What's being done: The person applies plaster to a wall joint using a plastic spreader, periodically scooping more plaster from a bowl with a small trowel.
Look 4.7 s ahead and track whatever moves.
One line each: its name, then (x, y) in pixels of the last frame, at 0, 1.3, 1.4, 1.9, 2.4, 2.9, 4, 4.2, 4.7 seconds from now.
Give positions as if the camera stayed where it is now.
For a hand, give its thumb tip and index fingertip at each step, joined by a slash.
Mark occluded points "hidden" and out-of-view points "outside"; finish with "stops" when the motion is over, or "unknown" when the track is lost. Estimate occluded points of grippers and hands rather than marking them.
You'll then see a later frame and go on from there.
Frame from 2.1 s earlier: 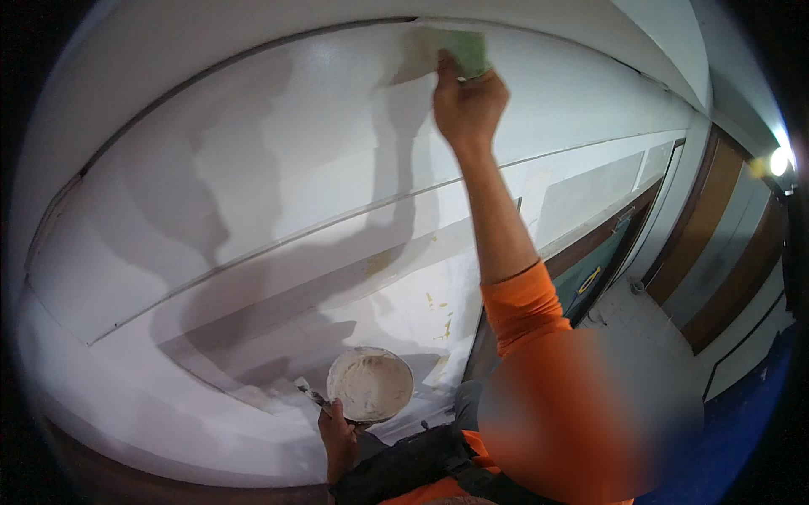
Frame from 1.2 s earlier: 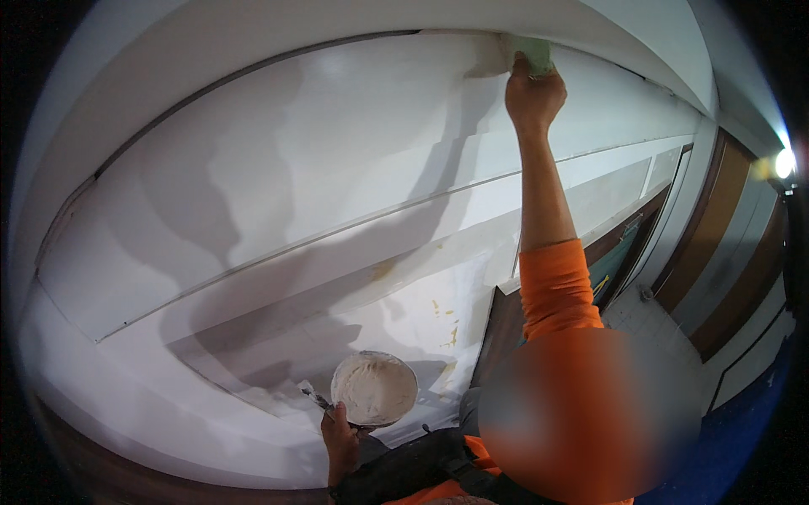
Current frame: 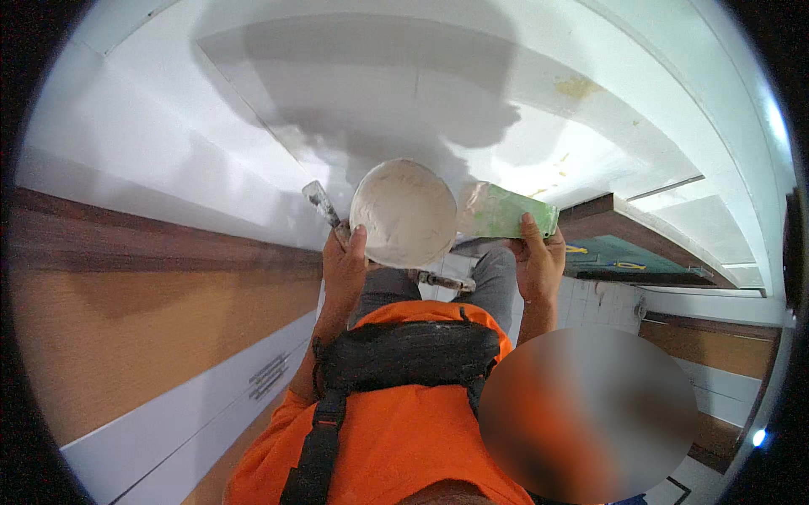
green plastic spreader: (508, 212) (450, 235) (432, 235) (394, 247) (393, 248) (415, 244) (634, 96) hidden hidden
round bowl of plaster: (403, 215) (389, 233) (386, 235) (380, 234) (385, 235) (390, 233) (401, 216) stops
small metal trowel: (329, 212) (335, 207) (339, 206) (350, 204) (348, 204) (335, 205) (329, 200) stops
left hand: (361, 228)/(360, 221) (361, 229)/(357, 225) (362, 231)/(356, 227) (365, 231)/(357, 225) (364, 227)/(354, 227) (357, 224)/(354, 226) (349, 217)/(361, 220) stops
right hand: (528, 216)/(525, 212) (456, 236)/(458, 224) (434, 243)/(431, 229) (406, 252)/(400, 237) (399, 253)/(395, 237) (422, 228)/(419, 219) (668, 143)/(629, 82) unknown

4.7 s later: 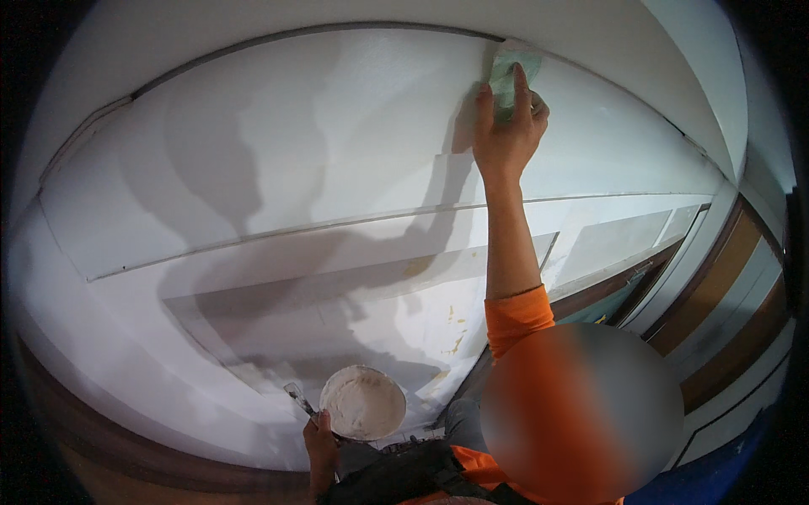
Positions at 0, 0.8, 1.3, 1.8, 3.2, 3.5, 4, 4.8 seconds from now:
green plastic spreader: (512, 78) (506, 66) (509, 66) (507, 64) (542, 78) (518, 86) (525, 91) (518, 95)
right hand: (484, 92)/(517, 71) (477, 82)/(505, 60) (480, 84)/(505, 57) (486, 84)/(505, 54) (527, 92)/(546, 74) (512, 103)/(524, 87) (517, 111)/(528, 90) (504, 115)/(522, 91)

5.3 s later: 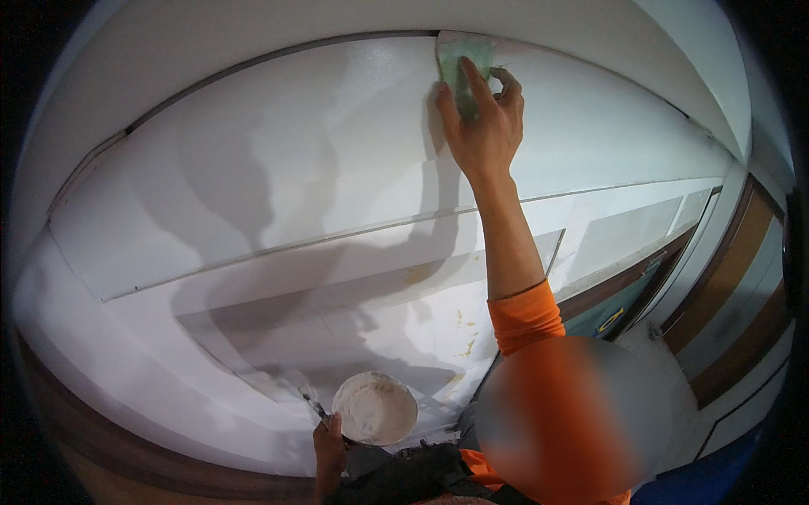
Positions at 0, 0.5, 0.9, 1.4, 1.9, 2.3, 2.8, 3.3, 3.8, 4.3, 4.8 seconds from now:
green plastic spreader: (464, 71) (524, 77) (499, 233) (455, 362) (577, 124) (568, 76) (497, 59) (404, 155) (454, 376) (406, 403) (378, 441)
round bowl of plaster: (374, 408) (374, 408) (379, 403) (379, 406) (383, 400) (379, 400) (380, 398) (374, 401) (377, 411) (369, 427) (369, 439)
small metal trowel: (316, 407) (314, 404) (319, 406) (320, 412) (323, 404) (320, 404) (320, 403) (314, 408) (318, 421) (322, 416) (334, 415)
left hand: (337, 416)/(347, 417) (334, 416)/(346, 419) (337, 412)/(345, 411) (348, 423)/(345, 420) (344, 412)/(351, 413) (342, 411)/(352, 414) (343, 411)/(351, 412) (340, 415)/(348, 418) (340, 428)/(349, 425) (343, 429)/(343, 427) (349, 431)/(344, 437)
right hand: (445, 93)/(465, 66) (541, 103)/(534, 90) (529, 229)/(502, 232) (477, 365)/(477, 363) (595, 135)/(596, 127) (567, 74)/(575, 68) (489, 67)/(498, 54) (422, 150)/(421, 148) (471, 371)/(467, 368) (411, 408)/(405, 400) (395, 438)/(390, 434)

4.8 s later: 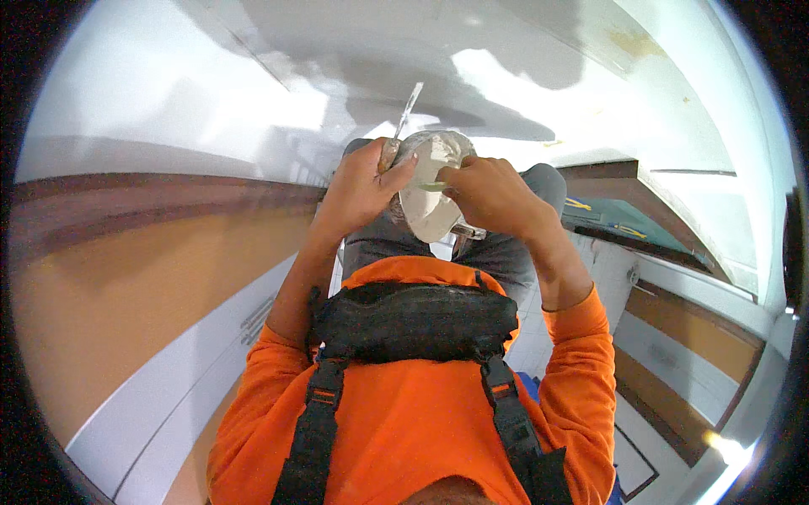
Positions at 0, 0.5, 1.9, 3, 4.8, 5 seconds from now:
green plastic spreader: (434, 187) (433, 178) (502, 168) hidden hidden hidden
round bowl of plaster: (432, 183) (433, 181) (414, 140) (414, 142) (434, 148) (432, 147)
small metal trowel: (401, 126) (391, 124) (344, 117) (350, 121) (378, 118) (375, 117)
left hand: (413, 159)/(396, 163) (410, 152)/(392, 164) (370, 152)/(369, 139) (374, 157)/(372, 136) (395, 146)/(395, 139) (393, 150)/(387, 135)
right hand: (459, 195)/(454, 186) (453, 192)/(450, 178) (525, 177)/(515, 158) unknown

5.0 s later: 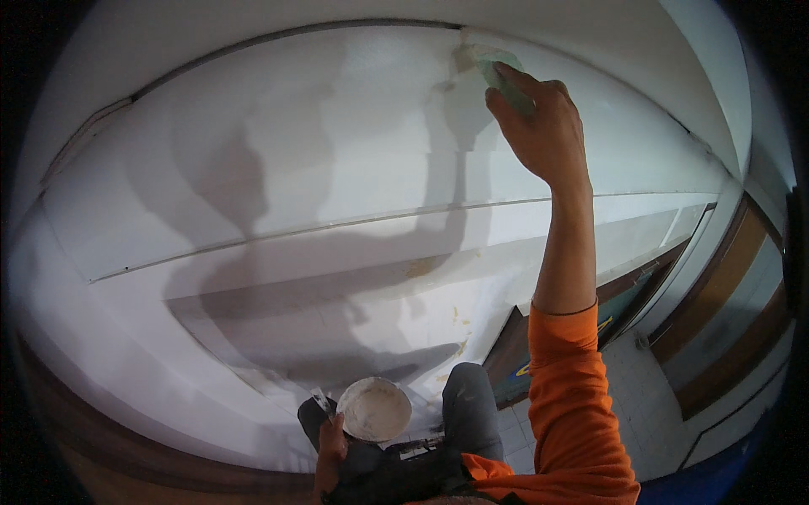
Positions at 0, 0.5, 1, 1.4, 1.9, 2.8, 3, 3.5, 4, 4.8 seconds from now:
green plastic spreader: (504, 78) (515, 67) (493, 61) (453, 307) (416, 375) (401, 407) (396, 424) (394, 432) (393, 430) (413, 390)
round bowl of plaster: (374, 409) (375, 410) (378, 408) (385, 395) (381, 403) (384, 427) (385, 431) (387, 430) (388, 430) (377, 411)
small metal trowel: (325, 404) (326, 407) (330, 405) (322, 395) (332, 401) (370, 378) (381, 379) (385, 375) (384, 374) (330, 385)
left hand: (348, 422)/(340, 414) (344, 418)/(349, 416) (350, 423)/(345, 411) (350, 406)/(352, 407) (357, 410)/(354, 408) (377, 394)/(362, 408) (386, 395)/(372, 407) (389, 389)/(375, 403) (385, 388)/(377, 401) (341, 399)/(337, 410)
right hand: (495, 97)/(504, 75) (502, 87)/(521, 66) (490, 90)/(505, 66) (467, 303)/(450, 297) (431, 380)/(429, 376) (410, 409)/(398, 404) (411, 423)/(395, 419) (407, 433)/(393, 428) (399, 435)/(394, 431) (422, 375)/(419, 373)

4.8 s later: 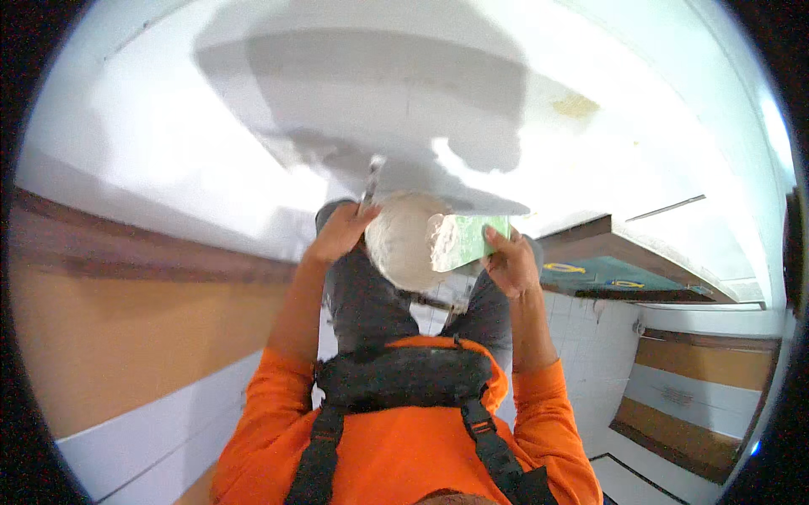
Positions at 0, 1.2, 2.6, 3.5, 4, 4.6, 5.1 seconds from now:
round bowl of plaster: (411, 240) (394, 234) stops
small metal trowel: (370, 187) (349, 192) stops
left hand: (376, 210)/(364, 220) (358, 235)/(360, 214) (362, 238)/(362, 213) (349, 247)/(362, 211) stops

